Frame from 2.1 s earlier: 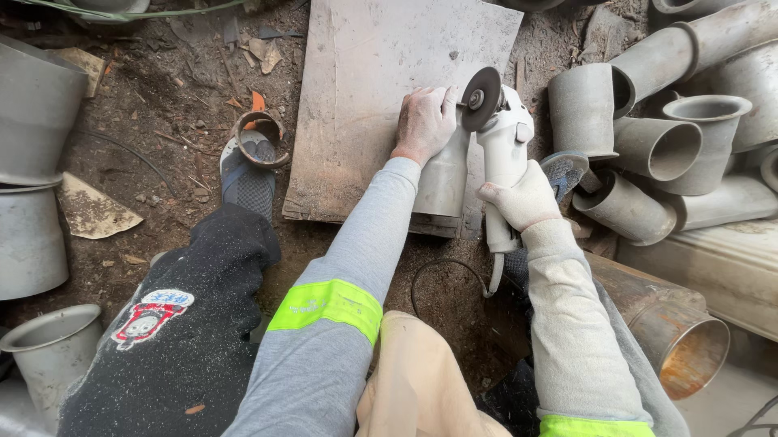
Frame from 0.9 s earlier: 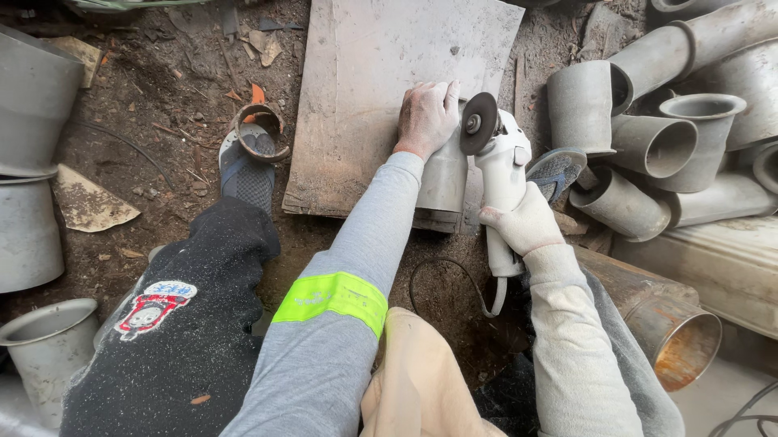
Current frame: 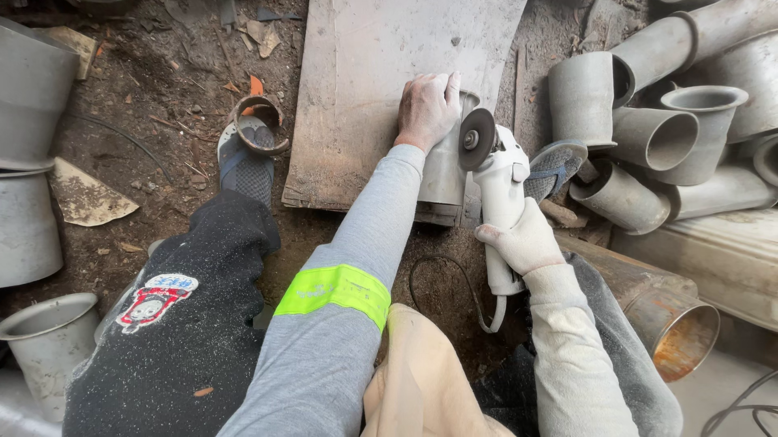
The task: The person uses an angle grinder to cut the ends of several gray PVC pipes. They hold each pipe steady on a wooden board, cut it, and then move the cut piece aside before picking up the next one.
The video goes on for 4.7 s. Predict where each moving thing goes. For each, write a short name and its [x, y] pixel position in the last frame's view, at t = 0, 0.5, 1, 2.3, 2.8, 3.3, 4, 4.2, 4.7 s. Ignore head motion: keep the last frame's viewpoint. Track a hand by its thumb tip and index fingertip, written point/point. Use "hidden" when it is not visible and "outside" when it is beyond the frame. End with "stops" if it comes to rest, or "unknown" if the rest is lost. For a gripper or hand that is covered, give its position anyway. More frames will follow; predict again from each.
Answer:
white angle grinder: [501, 192] [502, 211] [499, 223] [501, 261] [504, 253] [532, 244] [518, 105] [511, 103] [506, 111]
right hand: [481, 233]/[508, 211] [481, 253]/[508, 229] [479, 264]/[505, 241] [485, 286]/[498, 265] [491, 289]/[507, 269] [510, 273]/[529, 259] [494, 148]/[522, 132] [488, 143]/[517, 128] [483, 148]/[510, 132]

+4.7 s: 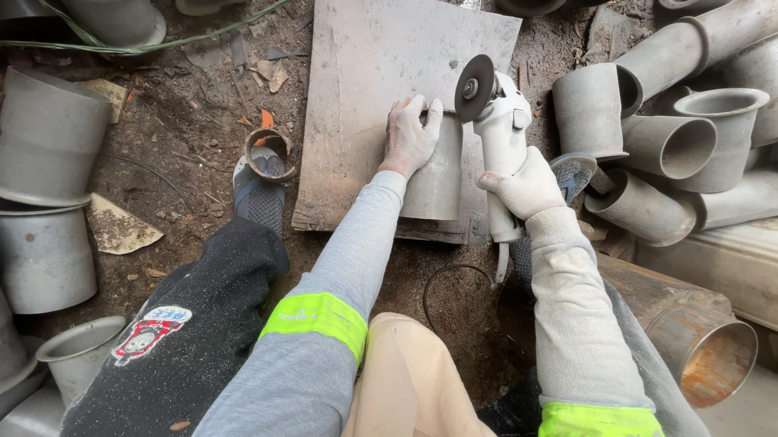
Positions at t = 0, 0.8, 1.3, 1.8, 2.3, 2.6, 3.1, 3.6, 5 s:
white angle grinder: [502, 141] [497, 150] [494, 160] [495, 181] [494, 195] [493, 199] [492, 217] [493, 238] [465, 297]
left hand: [438, 102]/[427, 117] [440, 102]/[428, 120] [440, 101]/[430, 119] [442, 103]/[429, 119] [441, 103]/[429, 122] [440, 104]/[429, 122] [441, 105]/[429, 122] [441, 106]/[429, 122] [383, 53]/[367, 36]
right hand: [481, 180]/[509, 161] [478, 188]/[502, 170] [475, 198]/[504, 179] [477, 217]/[505, 199] [478, 231]/[505, 212] [476, 238]/[504, 217] [475, 256]/[501, 236] [476, 279]/[503, 257] [463, 329]/[482, 300]

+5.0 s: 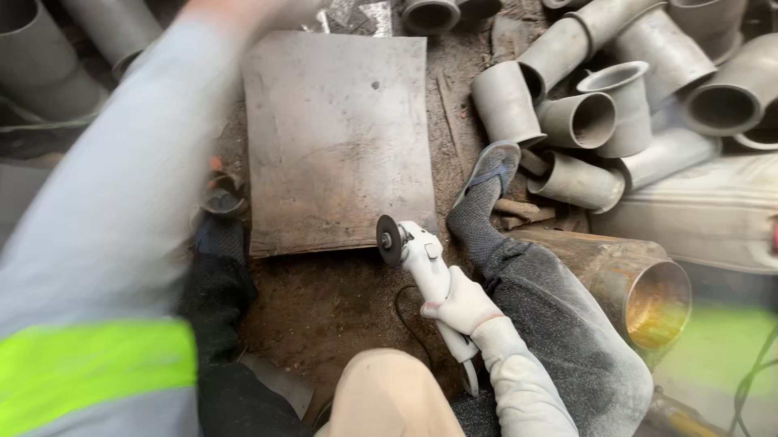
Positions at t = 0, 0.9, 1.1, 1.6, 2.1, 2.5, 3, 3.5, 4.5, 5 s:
white angle grinder: [429, 277] [448, 255] [449, 251] [468, 234] [470, 200] [441, 130] [430, 109] [428, 112] [430, 123] [427, 133]
gray flanged PVC pipe: hidden [149, 321] [103, 246] [371, 150] [355, 136] [374, 141] stops
left hand: [324, 54]/[309, 41] [105, 322]/[108, 322] [119, 212]/[115, 215] [397, 99]/[394, 93] [345, 75]/[348, 85] [370, 71]/[366, 92] stops
right hand: [428, 307]/[446, 279] [438, 286]/[452, 265] [437, 285]/[452, 264] [451, 265]/[469, 250] [451, 233]/[468, 215] [426, 161]/[446, 146] [415, 144]/[433, 130] [412, 145]/[430, 131] [414, 158]/[440, 139] [412, 168]/[442, 149]

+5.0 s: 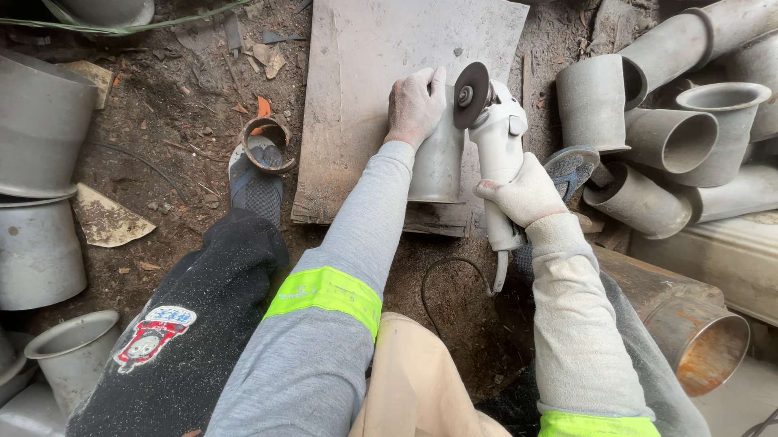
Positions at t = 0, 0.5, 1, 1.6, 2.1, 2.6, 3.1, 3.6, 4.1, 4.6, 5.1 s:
white angle grinder: [498, 149] [497, 165] [496, 180] [497, 202] [497, 216] [498, 229] [509, 263] [508, 261] [514, 257] [522, 256] [523, 262]
left hand: [441, 69]/[436, 93] [440, 71]/[436, 96] [441, 71]/[437, 94] [440, 71]/[436, 97] [439, 70]/[435, 96] [440, 69]/[435, 94] [433, 70]/[427, 89] [379, 70]/[373, 78] [116, 296]/[124, 290] outside outside
right hand: [479, 187]/[510, 167] [477, 201]/[508, 184] [479, 217]/[506, 199] [481, 239]/[508, 218] [481, 255]/[508, 232] [482, 268]/[509, 243] [498, 303]/[510, 262] [497, 291]/[501, 276] [502, 285]/[504, 272] [508, 287]/[512, 272] [511, 294]/[513, 277]

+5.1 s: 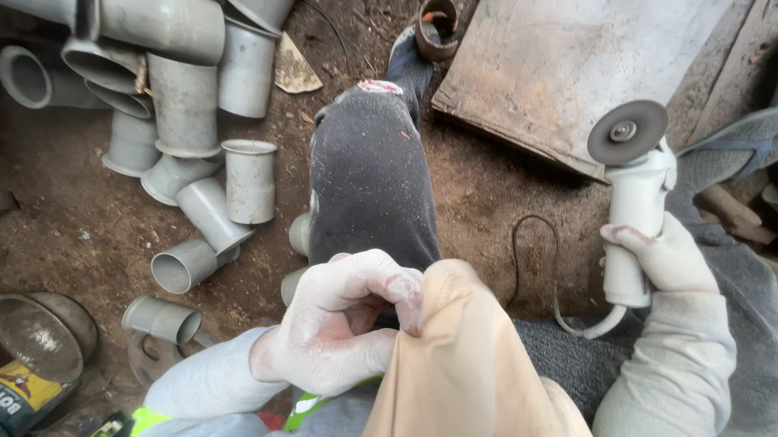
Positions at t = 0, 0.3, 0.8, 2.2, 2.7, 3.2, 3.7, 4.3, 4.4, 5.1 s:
white angle grinder: [635, 204] [632, 196] [641, 185] [698, 170] [720, 127] [708, 58] [695, 9] [691, 9] [692, 9] [682, 18]
gray flanged PVC pipe: [300, 233] [300, 233] [300, 233] [283, 198] [541, 30] [581, 52] [587, 55] [593, 55] stops
left hand: [407, 360]/[410, 330] [459, 373]/[469, 339] [451, 430]/[486, 388] [262, 197]/[272, 195] outside outside outside outside stops
right hand: [607, 231]/[616, 220] [603, 223]/[610, 213] [613, 218]/[620, 212] [653, 199]/[674, 187] [673, 155]/[695, 149] [664, 89]/[698, 81] [649, 49]/[690, 38] [649, 46]/[684, 33] [647, 47]/[682, 33] [640, 55]/[677, 41]

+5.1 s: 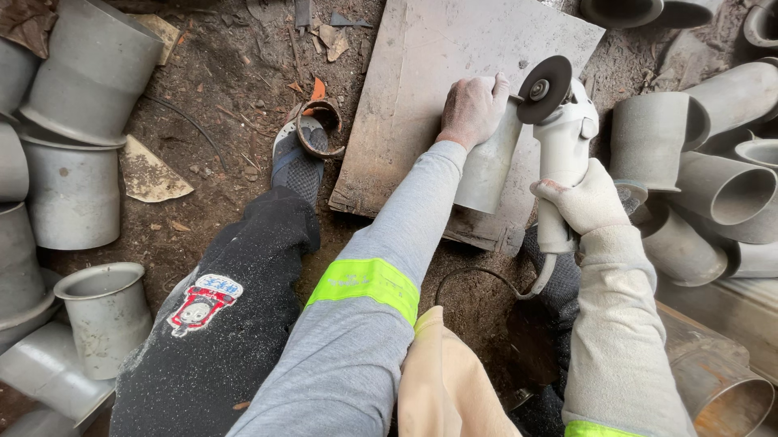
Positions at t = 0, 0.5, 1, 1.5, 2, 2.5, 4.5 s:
white angle grinder: [563, 153] [559, 162] [555, 176] [553, 196] [550, 208] [546, 223] [530, 295]
left hand: [504, 75]/[498, 102] [504, 74]/[497, 100] [504, 73]/[498, 102] [505, 73]/[499, 99] [505, 74]/[500, 103] [508, 73]/[503, 102] outside
right hand: [534, 185]/[560, 167] [531, 195]/[553, 176] [528, 210]/[552, 191] [526, 227]/[546, 208] [525, 239]/[543, 221] [521, 255]/[544, 234] [517, 324]/[525, 307]

